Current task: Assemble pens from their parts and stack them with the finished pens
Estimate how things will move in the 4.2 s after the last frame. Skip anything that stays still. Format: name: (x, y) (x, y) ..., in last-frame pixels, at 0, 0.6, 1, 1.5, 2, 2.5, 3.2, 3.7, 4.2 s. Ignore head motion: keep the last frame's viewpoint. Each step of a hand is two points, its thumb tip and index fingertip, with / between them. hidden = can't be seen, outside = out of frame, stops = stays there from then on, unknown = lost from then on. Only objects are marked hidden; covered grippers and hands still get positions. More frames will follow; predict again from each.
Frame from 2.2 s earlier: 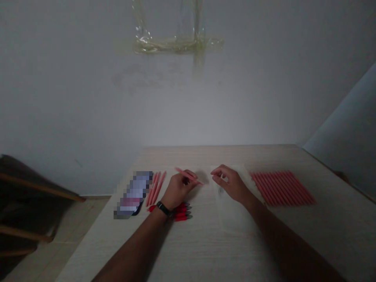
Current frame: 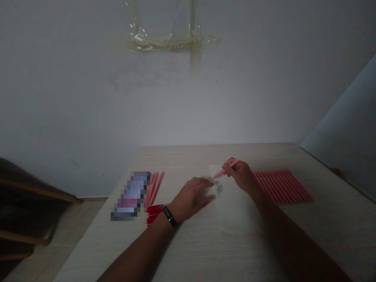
pink pen: (226, 169) (228, 170) (225, 165) (201, 178) (192, 171) (192, 170) (202, 173) (260, 163) (302, 185)
left hand: (212, 201)/(216, 186) (214, 213)/(220, 201) (213, 203)/(218, 191) (201, 179)/(206, 177) (188, 171)/(191, 170) (188, 171)/(192, 170) (197, 178)/(198, 170) stops
right hand: (223, 166)/(225, 172) (225, 167)/(227, 174) (224, 164)/(225, 166) (207, 181)/(208, 179) (213, 175)/(208, 171) (214, 174)/(208, 171) (214, 172)/(215, 172) (253, 150)/(253, 148) (297, 170)/(301, 172)

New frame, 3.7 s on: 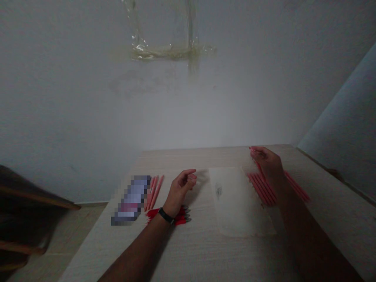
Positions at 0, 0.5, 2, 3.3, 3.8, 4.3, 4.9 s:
pink pen: (258, 164) (299, 186) stops
pink pen barrel: (158, 191) (158, 191) hidden hidden (187, 178) (189, 181) (197, 190)
pink pen tip section: hidden hidden hidden hidden (189, 191) (205, 184) (209, 187)
left hand: (195, 180)/(195, 171) (197, 181)/(197, 172) (170, 178)/(168, 175) (175, 186)/(173, 174) (191, 181)/(189, 180) (196, 182)/(194, 181) (202, 189)/(203, 192)
right hand: (251, 152)/(250, 150) (294, 171)/(298, 173) (219, 177)/(218, 179) (222, 179)/(221, 181) (216, 182)/(216, 185) (208, 185)/(207, 189) (209, 187)/(210, 192)

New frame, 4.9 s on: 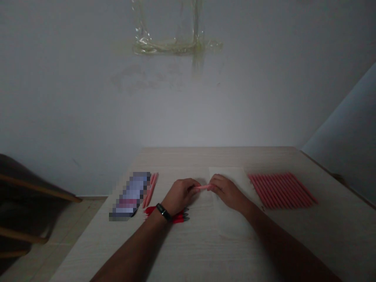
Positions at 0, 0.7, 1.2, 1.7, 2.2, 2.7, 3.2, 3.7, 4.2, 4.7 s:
pink pen barrel: (197, 189) (197, 188) (197, 188) (197, 189) (196, 189) (193, 188) (188, 180) (205, 200) (201, 198) (201, 198)
pink pen tip section: (209, 186) (209, 186) (210, 187) (208, 188) (209, 188) (209, 188) (220, 180) (216, 183) (207, 186) (203, 186)
thin white pen refill: hidden hidden hidden hidden hidden (202, 187) (212, 177) (208, 180) (200, 185) (199, 187)
left hand: (202, 189)/(203, 191) (201, 188)/(201, 191) (201, 188)/(202, 190) (202, 189)/(204, 191) (202, 189)/(203, 191) (198, 188)/(198, 190) (188, 184)/(191, 182) (204, 201)/(207, 202) (195, 187)/(198, 185) (196, 190)/(200, 190)
right hand: (209, 186)/(210, 191) (208, 188)/(209, 188) (207, 190)/(208, 187) (206, 190)/(206, 191) (208, 192)/(206, 189) (208, 189)/(204, 188) (218, 182)/(213, 182) (213, 183)/(209, 184) (206, 187)/(202, 187) (205, 189)/(203, 189)

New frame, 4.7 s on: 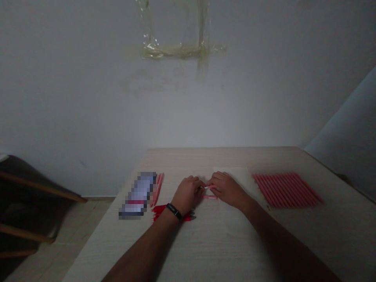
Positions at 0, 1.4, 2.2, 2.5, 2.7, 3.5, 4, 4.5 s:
pink pen tip section: (209, 186) (196, 187) (196, 187) (196, 187) (196, 187) (204, 181) (203, 184) (206, 183)
left hand: (202, 189)/(206, 189) (198, 188)/(200, 189) (197, 190)/(199, 189) (199, 189)/(200, 188) (198, 189)/(200, 188) (201, 182)/(199, 184) (199, 184)/(198, 185) (199, 187)/(199, 188)
right hand: (211, 189)/(209, 188) (222, 185)/(221, 186) (209, 184)/(209, 185) (208, 187)/(208, 188) (209, 187)/(208, 187) (209, 183)/(209, 182) (207, 184)/(208, 182) (212, 199)/(213, 196)

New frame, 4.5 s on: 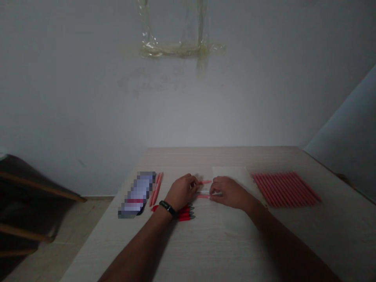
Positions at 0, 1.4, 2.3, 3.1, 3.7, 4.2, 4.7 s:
left hand: (198, 186)/(198, 187) (208, 200)/(204, 201) (210, 201)/(204, 202) (208, 198)/(204, 199) (204, 194)/(204, 195) (206, 198)/(207, 200) (211, 200)/(208, 202)
right hand: (211, 198)/(212, 196) (220, 203)/(218, 199) (214, 187)/(215, 187) (216, 188)/(217, 187) (210, 195)/(211, 193) (212, 201)/(212, 200) (218, 189)/(218, 189)

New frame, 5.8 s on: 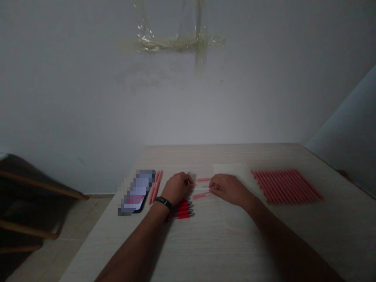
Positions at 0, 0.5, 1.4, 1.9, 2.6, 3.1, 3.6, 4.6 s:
left hand: (193, 186)/(192, 186) (194, 184)/(193, 185) (186, 175)/(185, 176) (187, 178)/(187, 178) (195, 183)/(196, 184) (199, 182)/(199, 184) (199, 185)/(200, 186) (203, 183)/(203, 185)
right hand: (212, 190)/(212, 190) (212, 196)/(211, 194) (224, 178)/(224, 180) (222, 180)/(222, 181) (214, 183)/(213, 183) (212, 183)/(212, 183) (210, 185)/(211, 186) (207, 185)/(208, 186)

